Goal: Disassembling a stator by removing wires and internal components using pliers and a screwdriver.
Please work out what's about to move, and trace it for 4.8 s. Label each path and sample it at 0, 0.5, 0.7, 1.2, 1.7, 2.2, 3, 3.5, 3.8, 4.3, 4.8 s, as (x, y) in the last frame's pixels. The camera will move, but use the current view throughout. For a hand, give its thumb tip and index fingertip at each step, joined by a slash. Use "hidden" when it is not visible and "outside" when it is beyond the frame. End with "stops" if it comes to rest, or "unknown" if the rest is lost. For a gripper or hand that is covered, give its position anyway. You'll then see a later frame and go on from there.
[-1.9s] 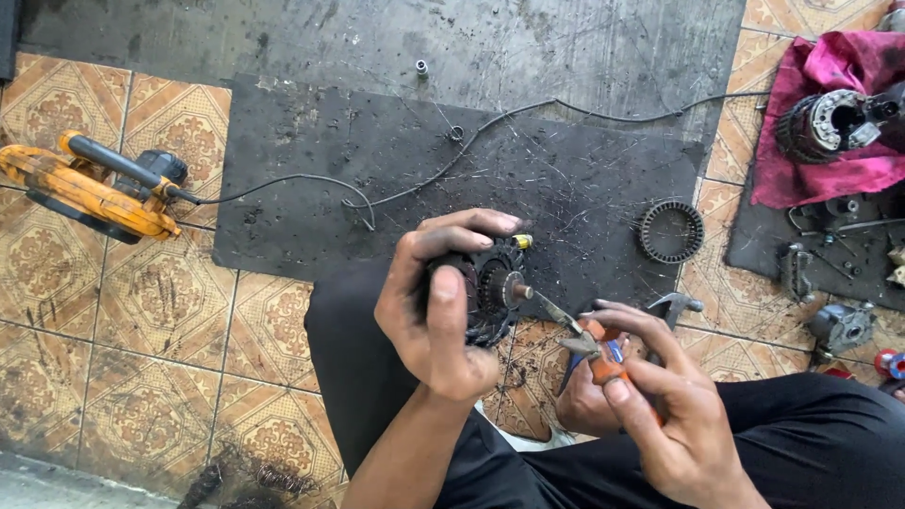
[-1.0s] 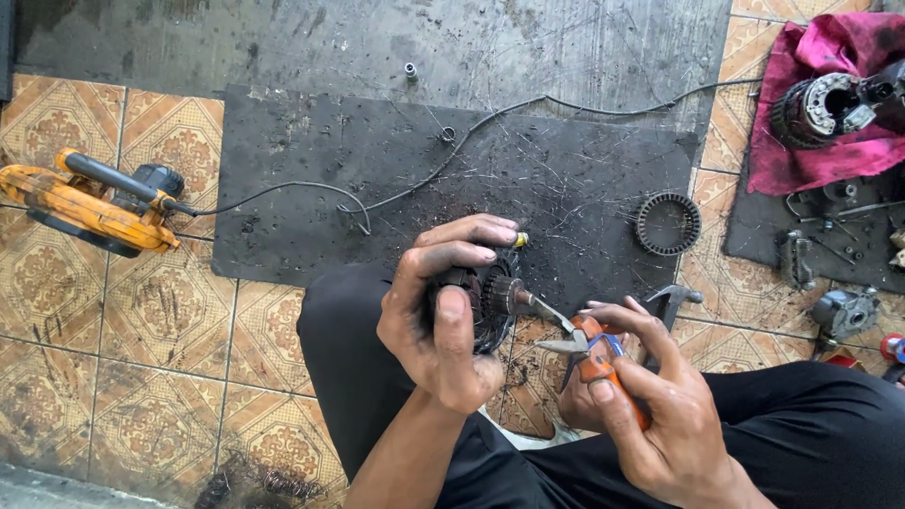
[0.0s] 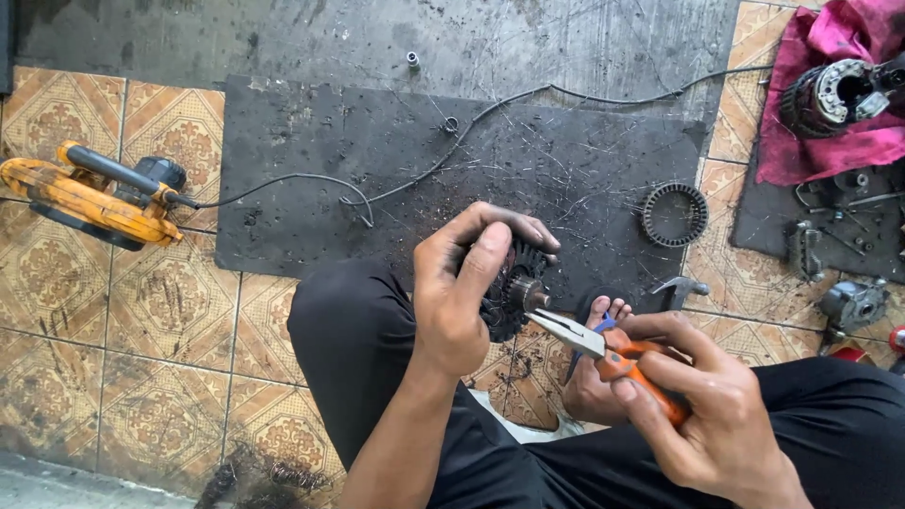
black slotted motor rotor with shaft: (511, 288) (523, 287) (524, 287) (525, 314) (519, 308) (494, 254) (528, 240) (596, 283) (583, 269) (499, 226) (437, 226)
orange-handled needle-nose pliers: (608, 352) (604, 357) (605, 368) (588, 370) (581, 365) (582, 352) (641, 370) (694, 342) (760, 317) (851, 327) outside
left hand: (501, 228)/(539, 242) (531, 234)/(562, 252) (564, 253)/(575, 276) (541, 263)/(562, 270) (526, 255)/(513, 230) (464, 206)/(472, 202) (501, 205)/(513, 193) (597, 248)/(621, 260) (590, 246)/(608, 236) (470, 191)/(477, 194) (404, 200)/(416, 184)
right hand: (625, 383)/(615, 375) (621, 391)/(622, 390) (620, 392)/(614, 391) (612, 382)/(609, 405) (600, 385)/(593, 399) (594, 378)/(595, 386) (673, 402)/(645, 406) (732, 371)/(691, 388) (804, 346)/(763, 325) (888, 357)/(816, 335) outside

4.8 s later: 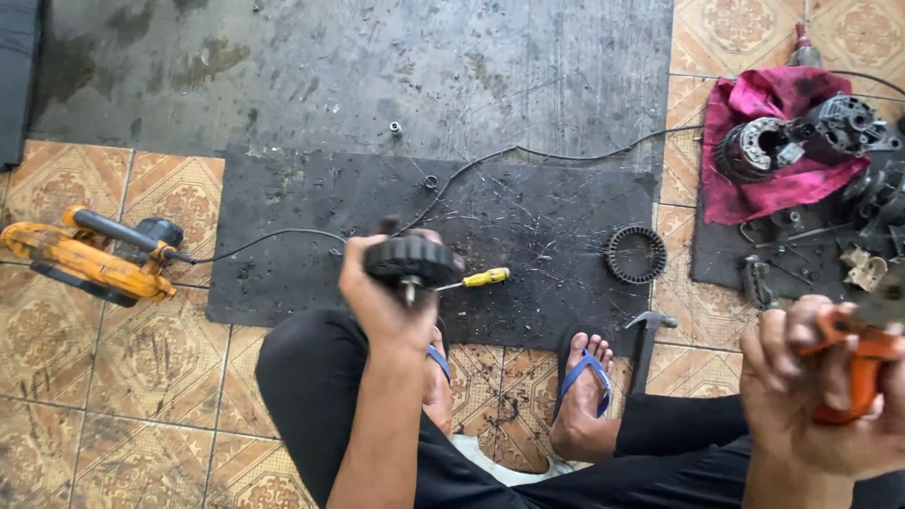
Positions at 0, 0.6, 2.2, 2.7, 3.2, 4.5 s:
black slotted motor rotor with shaft: (413, 263) (456, 285) (387, 271) (350, 308) (333, 312) (423, 317)
orange-handled needle-nose pliers: (870, 329) (539, 328) hidden hidden hidden (553, 328)
left hand: (384, 242)/(395, 229) (425, 270)/(404, 248) (355, 238)/(361, 215) (326, 275)/(336, 226) (311, 301)/(263, 265) (397, 309)/(374, 265)
right hand: (898, 348)/(834, 374) (558, 342)/(532, 361) unknown

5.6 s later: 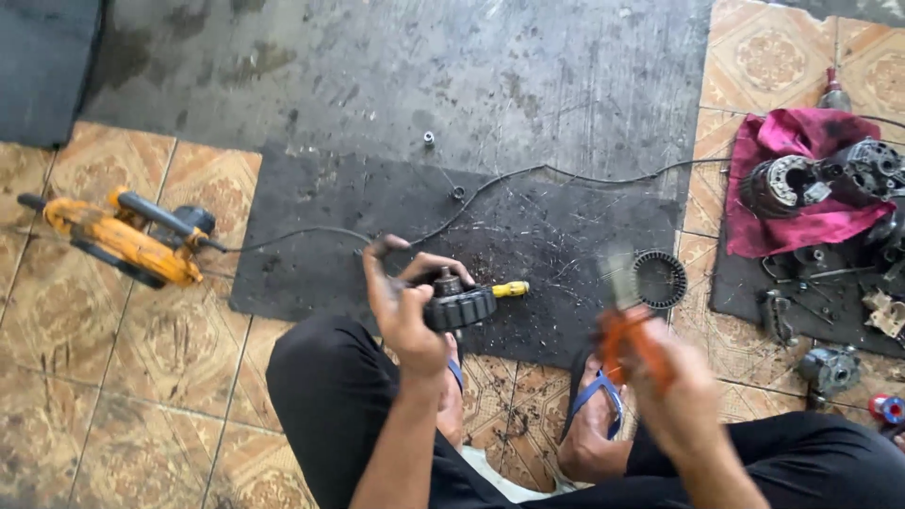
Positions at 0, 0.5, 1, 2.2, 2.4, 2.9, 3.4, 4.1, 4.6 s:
black slotted motor rotor with shaft: (457, 307) (478, 311) (463, 300) (447, 269) (473, 297) (458, 293) (490, 313) (454, 283) (441, 283)
orange-handled needle-nose pliers: (628, 320) (555, 344) (694, 330) (843, 367) (735, 329) (547, 357) (632, 339) (661, 361) (632, 405)
left hand: (427, 291)/(407, 249) (452, 291)/(435, 256) (437, 275)/(433, 241) (423, 265)/(402, 245) (454, 299)/(428, 292) (438, 301)/(412, 299) (476, 315)/(447, 303) (458, 271)/(423, 232) (455, 271)/(417, 241)
right hand: (658, 329)/(618, 323) (576, 358)/(554, 386) (730, 358)/(709, 353) (879, 377)/(858, 360) (770, 333)/(732, 323) (570, 373)/(540, 386) (639, 367)/(616, 355) (700, 379)/(660, 380) (643, 416)/(644, 425)

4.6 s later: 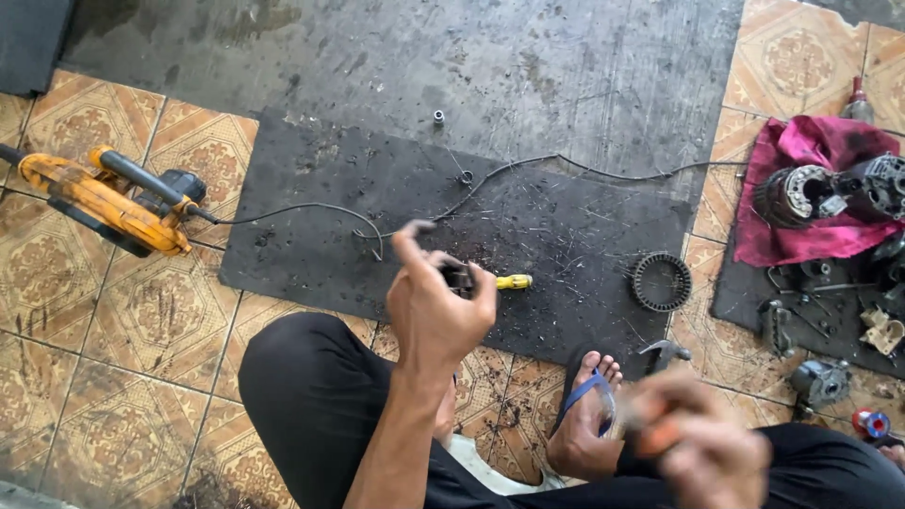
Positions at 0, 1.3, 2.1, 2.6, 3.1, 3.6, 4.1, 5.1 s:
black slotted motor rotor with shaft: (458, 281) (456, 260) (516, 344) (602, 340) (550, 319) (543, 315) (528, 308) (496, 296)
orange-handled needle-nose pliers: (651, 424) (718, 487) (602, 327) (659, 323) (663, 317) (662, 317) (638, 319) (560, 352)
left hand: (474, 269)/(436, 234) (474, 253)/(433, 224) (508, 336)/(465, 311) (593, 346)/(606, 285) (519, 284)/(562, 274) (512, 276)/(556, 274) (499, 276)/(543, 272) (477, 283)/(523, 262)
right hand: (665, 439)/(660, 446) (745, 482)/(721, 478) (626, 349)/(582, 327) (599, 368)/(631, 371) (617, 348)/(617, 336) (614, 343)/(618, 326) (592, 346)/(589, 328) (574, 374)/(557, 395)

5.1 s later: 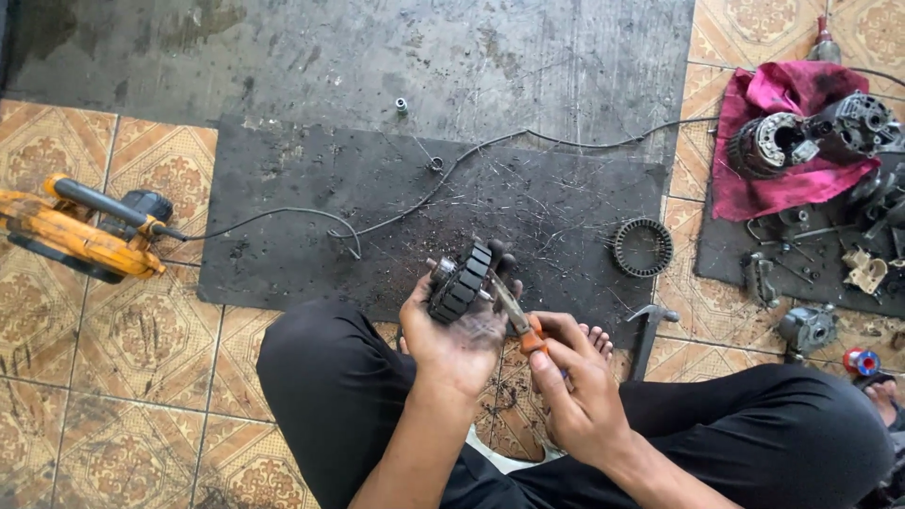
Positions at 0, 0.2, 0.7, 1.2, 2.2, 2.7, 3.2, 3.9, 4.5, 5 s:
black slotted motor rotor with shaft: (461, 284) (471, 285) (467, 294) (511, 278) (533, 300) (525, 295) (515, 290) (531, 310) (538, 319) (521, 285)
orange-handled needle-nose pliers: (526, 334) (536, 334) (541, 355) (571, 344) (599, 338) (597, 336) (597, 334) (592, 360) (594, 375) (601, 372)
left hand: (440, 273)/(484, 246) (447, 277)/(494, 249) (444, 272)/(491, 253) (452, 250)/(507, 217) (510, 262)/(563, 251) (507, 269)/(550, 244) (493, 265)/(539, 240) (502, 272)/(560, 263) (523, 295)/(570, 299) (490, 283)/(533, 239)
right hand: (540, 355)/(528, 377) (548, 354)/(530, 368) (559, 375)/(540, 385) (598, 355)/(576, 381) (618, 356)/(594, 380) (604, 356)/(589, 365) (606, 354)/(592, 354) (619, 377)/(590, 385) (616, 394)/(604, 416) (622, 395)/(598, 407)

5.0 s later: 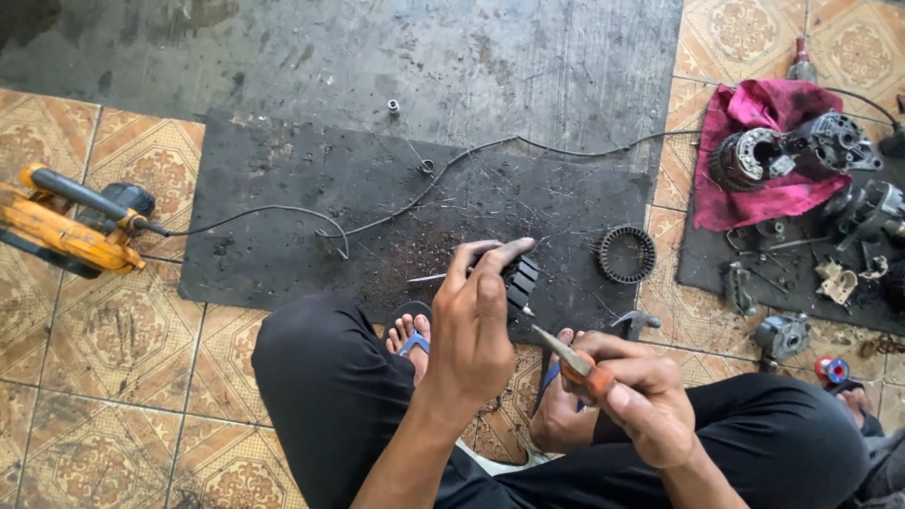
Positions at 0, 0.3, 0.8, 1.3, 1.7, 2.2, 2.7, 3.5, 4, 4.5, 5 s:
black slotted motor rotor with shaft: (515, 286) (494, 276) (541, 296) (511, 295) (508, 297) (507, 293) (504, 291) (509, 279) (513, 278) (517, 283) (516, 291)
orange-handled needle-nose pliers: (590, 373) (571, 380) (616, 335) (599, 326) (586, 326) (605, 329) (586, 332) (580, 327) (589, 329) (590, 331) (585, 342)
left hand: (485, 282)/(527, 241) (464, 283)/(501, 234) (522, 263)/(539, 268) (477, 256)/(517, 247) (468, 260)/(497, 248) (461, 259)/(475, 243) (464, 265)/(469, 248) (495, 267)/(518, 241) (499, 267)/(522, 242) (502, 265)/(528, 243) (497, 268)/(524, 255)
right hand: (610, 395)/(586, 408) (595, 402)/(572, 409) (636, 355)/(610, 381) (604, 353)/(601, 351) (582, 349)/(590, 347) (610, 351)/(594, 346) (607, 352)/(576, 350) (583, 353)/(580, 346) (594, 355)/(584, 349) (597, 357)/(585, 345) (598, 365)/(583, 359)

